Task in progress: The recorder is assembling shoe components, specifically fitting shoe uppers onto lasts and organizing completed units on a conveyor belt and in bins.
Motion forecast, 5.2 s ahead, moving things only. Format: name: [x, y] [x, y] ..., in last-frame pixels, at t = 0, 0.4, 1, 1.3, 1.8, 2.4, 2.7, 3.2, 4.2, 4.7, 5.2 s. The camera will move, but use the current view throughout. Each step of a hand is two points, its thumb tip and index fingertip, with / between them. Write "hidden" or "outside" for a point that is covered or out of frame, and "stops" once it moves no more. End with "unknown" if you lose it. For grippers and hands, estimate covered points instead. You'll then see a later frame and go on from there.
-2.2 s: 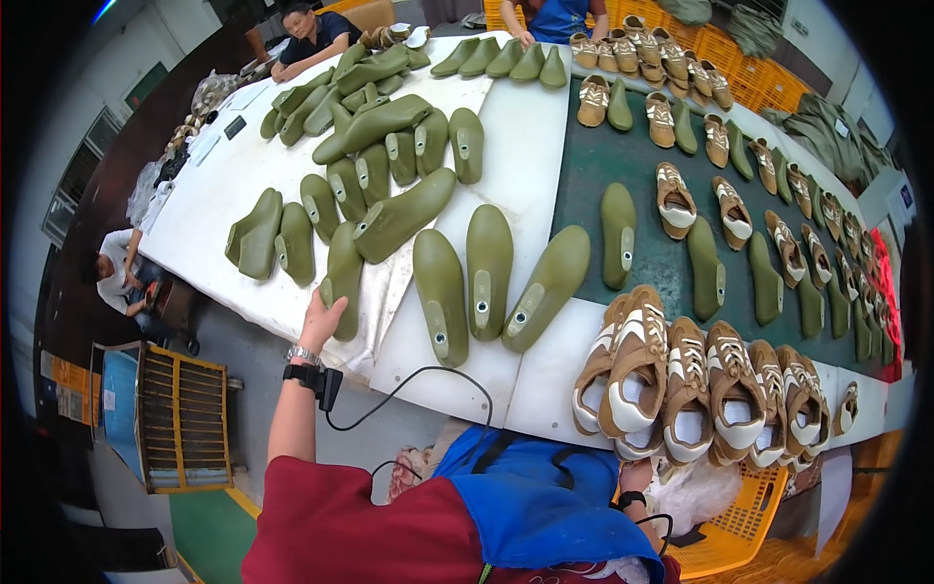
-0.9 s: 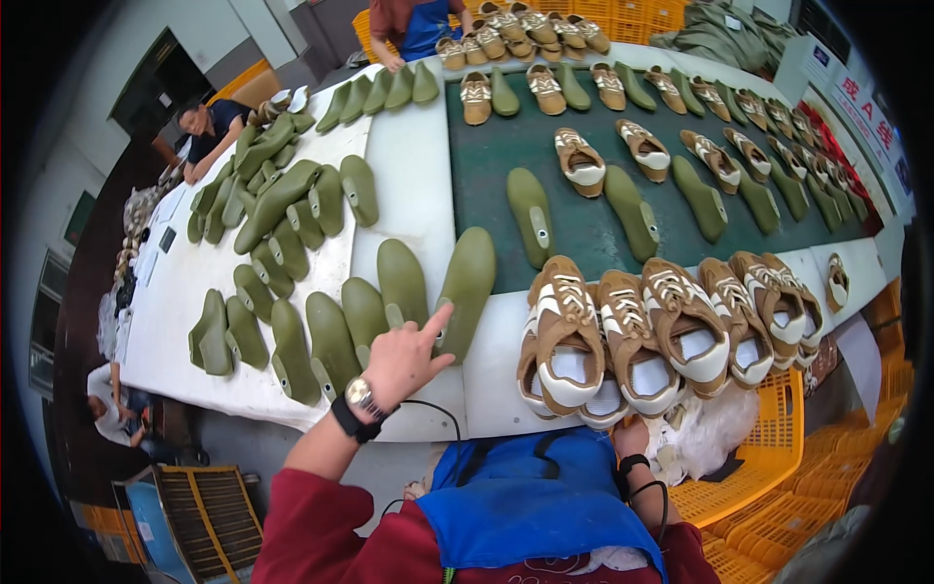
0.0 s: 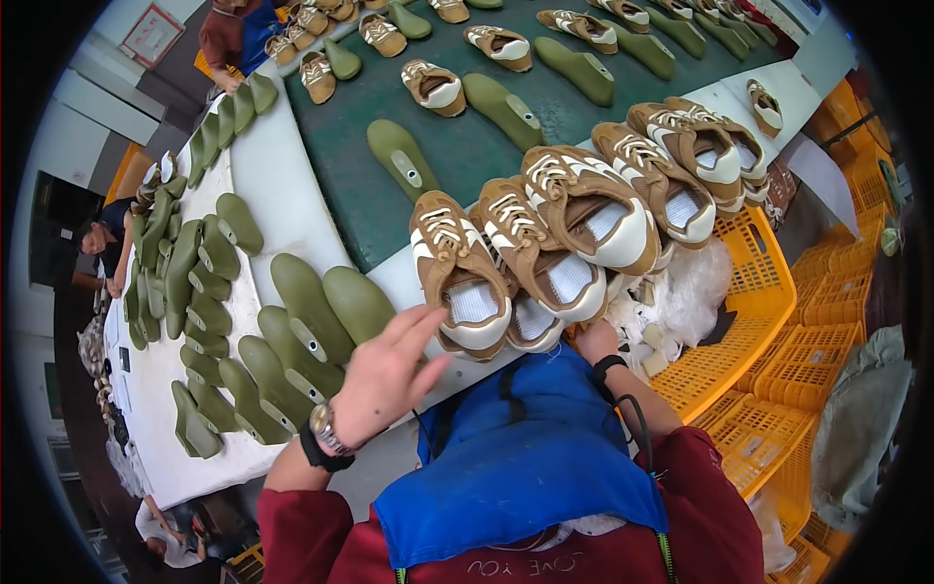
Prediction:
brown and white sneaker upper: [458, 273] [427, 259] [309, 225] [307, 168] [351, 138] [340, 134] stops
green shoe last: [250, 400] [250, 400] [250, 400] [250, 400] [250, 400] [250, 400] [250, 400] [250, 400] [244, 388] [259, 200] [249, 138]
left hand: [444, 356]/[437, 309] [400, 314]/[400, 288] [229, 292]/[255, 266] [273, 204]/[300, 195] [368, 156]/[356, 148] [263, 218]/[253, 185] [298, 427]/[273, 398] [240, 504]/[210, 490] [238, 420]/[245, 408] [226, 225]/[236, 219] [233, 370]/[226, 354]
right hand: [580, 327]/[586, 319] [578, 330]/[587, 323] [580, 328]/[586, 323] [580, 328]/[586, 323] [573, 342]/[581, 340] [579, 324]/[591, 318] [588, 351]/[595, 319] [432, 433]/[401, 413] [388, 354]/[366, 321] [386, 365]/[369, 333] [384, 360]/[366, 325]

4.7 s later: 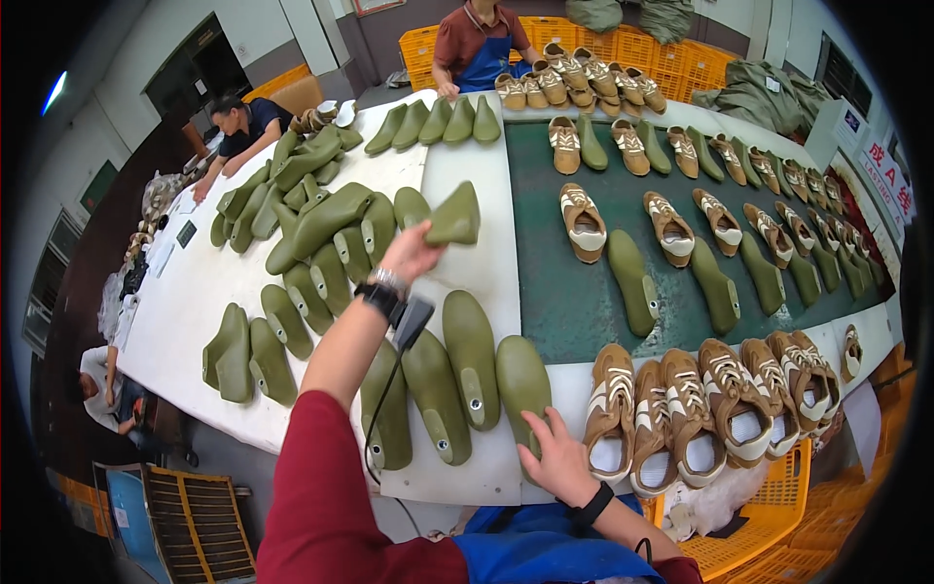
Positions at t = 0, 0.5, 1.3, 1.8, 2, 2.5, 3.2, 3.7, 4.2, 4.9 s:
green shoe last: [524, 391] [524, 391] [524, 391] [524, 391] [524, 391] [524, 391] [555, 291] [552, 284] stops
green shoe last: [471, 358] [471, 358] [471, 358] [471, 358] [471, 358] [471, 358] [471, 358] [514, 328] [515, 396] [524, 382]
green shoe last: [435, 396] [435, 396] [435, 396] [435, 396] [435, 396] [435, 396] [435, 396] [435, 396] [473, 378] [481, 363]
green shoe last: [385, 409] [385, 409] [385, 409] [385, 409] [385, 409] [385, 409] [385, 409] [385, 409] [430, 373] [434, 363]
green shoe last: [454, 216] [530, 151] stops
green shoe last: [271, 361] [271, 361] [271, 361] [275, 357] [288, 381] [389, 400] [389, 398] [389, 394] stops
green shoe last: [235, 353] [235, 353] [235, 353] [235, 353] [235, 353] [235, 353] [235, 353] [235, 353] [235, 353] [256, 342]
left hand: [427, 220]/[436, 221] [347, 354]/[343, 332] [425, 399]/[409, 355] [278, 376]/[258, 366] [288, 411]/[277, 401] [408, 438]/[377, 401] [410, 437]/[382, 401] [409, 432]/[382, 396] [408, 421]/[383, 381] [262, 351]/[243, 340]
right hand: [525, 448]/[529, 414] [525, 442]/[529, 405] [533, 399]/[516, 367] [524, 399]/[514, 378] [526, 402]/[518, 382] [538, 415]/[526, 394] [562, 308]/[564, 290] [499, 326]/[497, 312] [487, 418]/[487, 373] [475, 416]/[470, 391]

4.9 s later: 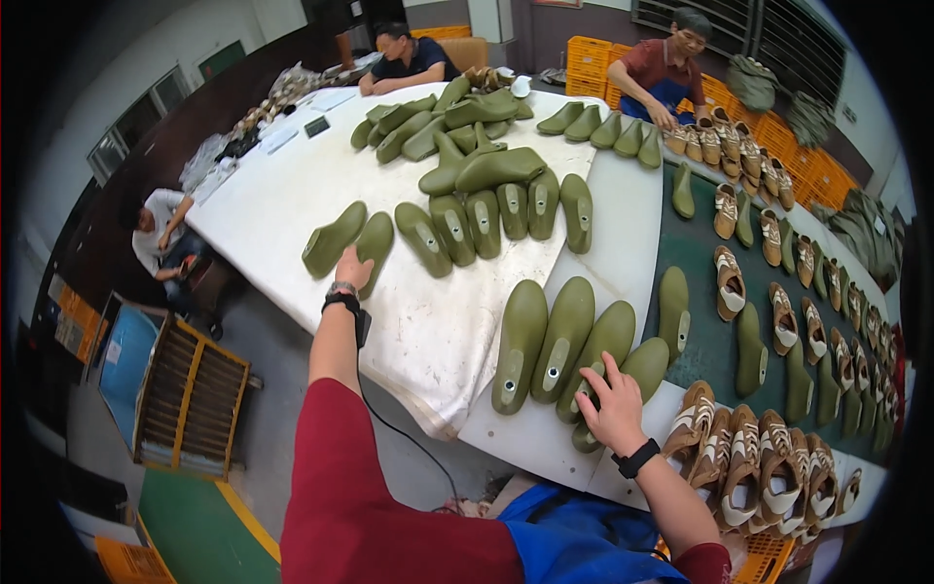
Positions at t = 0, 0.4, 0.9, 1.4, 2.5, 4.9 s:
green shoe last: [371, 251] [363, 262] [461, 348] [463, 335] [463, 335] hidden
green shoe last: [334, 238] [334, 238] [334, 238] [294, 243] [381, 296] hidden
left hand: [371, 262]/[353, 244] [349, 273]/[340, 253] [437, 389]/[425, 363] [275, 263]/[266, 255] [354, 316]/[343, 323] unknown
right hand: [583, 396]/[589, 372] [573, 399]/[581, 378] [572, 399]/[582, 379] [562, 397]/[573, 375] [566, 393]/[578, 377] outside

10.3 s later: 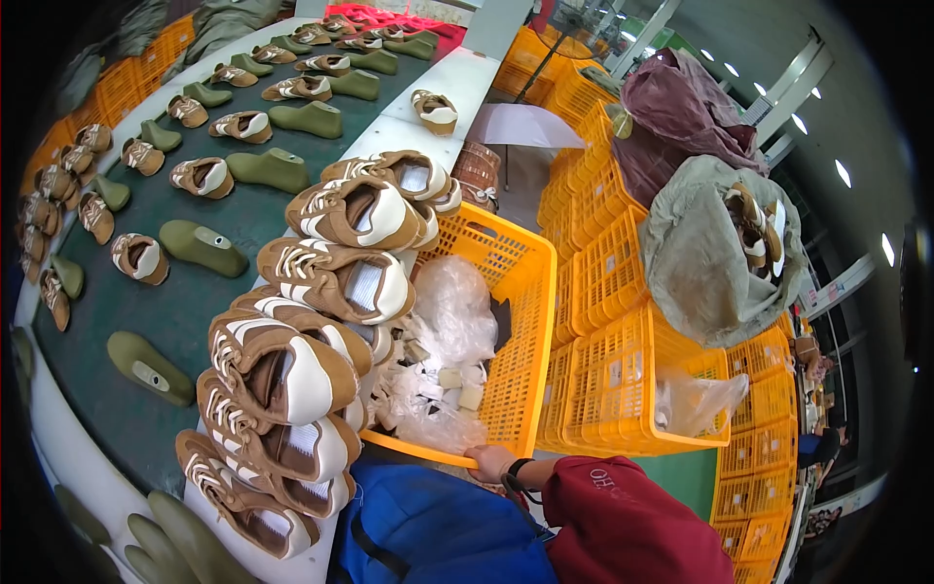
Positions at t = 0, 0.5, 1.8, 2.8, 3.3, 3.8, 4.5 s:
right hand: [469, 468]/[467, 458] [470, 468]/[467, 459] [470, 467]/[468, 459] [470, 467]/[468, 458] [470, 468]/[468, 458] [470, 468]/[467, 458] [448, 467]/[459, 454]

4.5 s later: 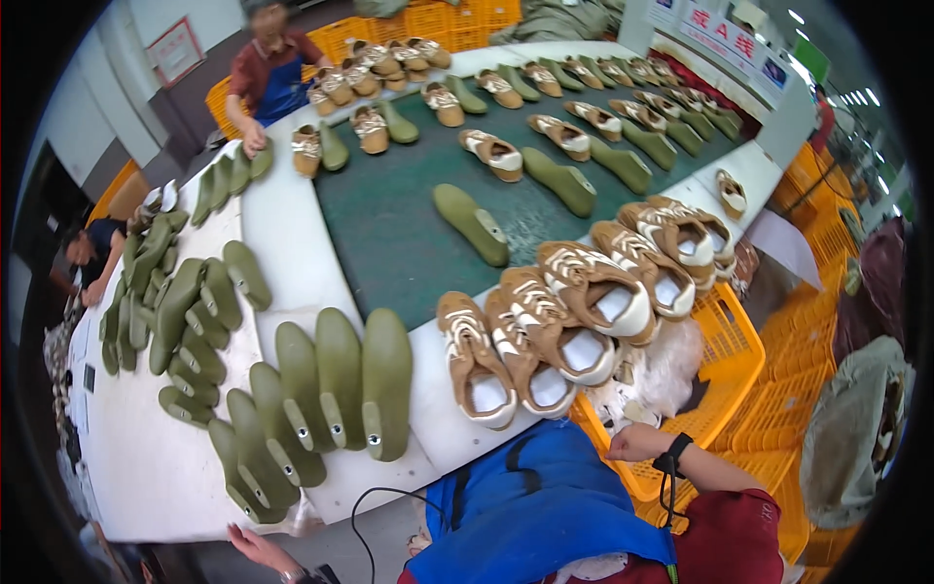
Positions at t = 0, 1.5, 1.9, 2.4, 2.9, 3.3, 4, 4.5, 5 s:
brown and white sneaker upper: [476, 358] [401, 185] [409, 183] stops
brown and white sneaker upper: [594, 288] [594, 288] [594, 288] [594, 288] [594, 288] [603, 247] [346, 246] [339, 210] [339, 210]
green shoe last: [387, 383] [387, 383] [377, 380] [373, 263] stops
left hand: [240, 530]/[228, 526] [239, 493]/[224, 485] [236, 488]/[222, 480] [236, 490]/[223, 484] [232, 482]/[219, 475] [235, 486]/[220, 478] [239, 493]/[225, 485] [239, 494]/[226, 487] [246, 472]/[230, 459]
right hand: [607, 457]/[617, 455] [440, 225]/[422, 195] [379, 444]/[385, 421] [388, 287]/[380, 273] [480, 354]/[472, 338] [630, 283]/[638, 275] [335, 253]/[344, 244] [329, 309]/[325, 303] [311, 400]/[304, 372]

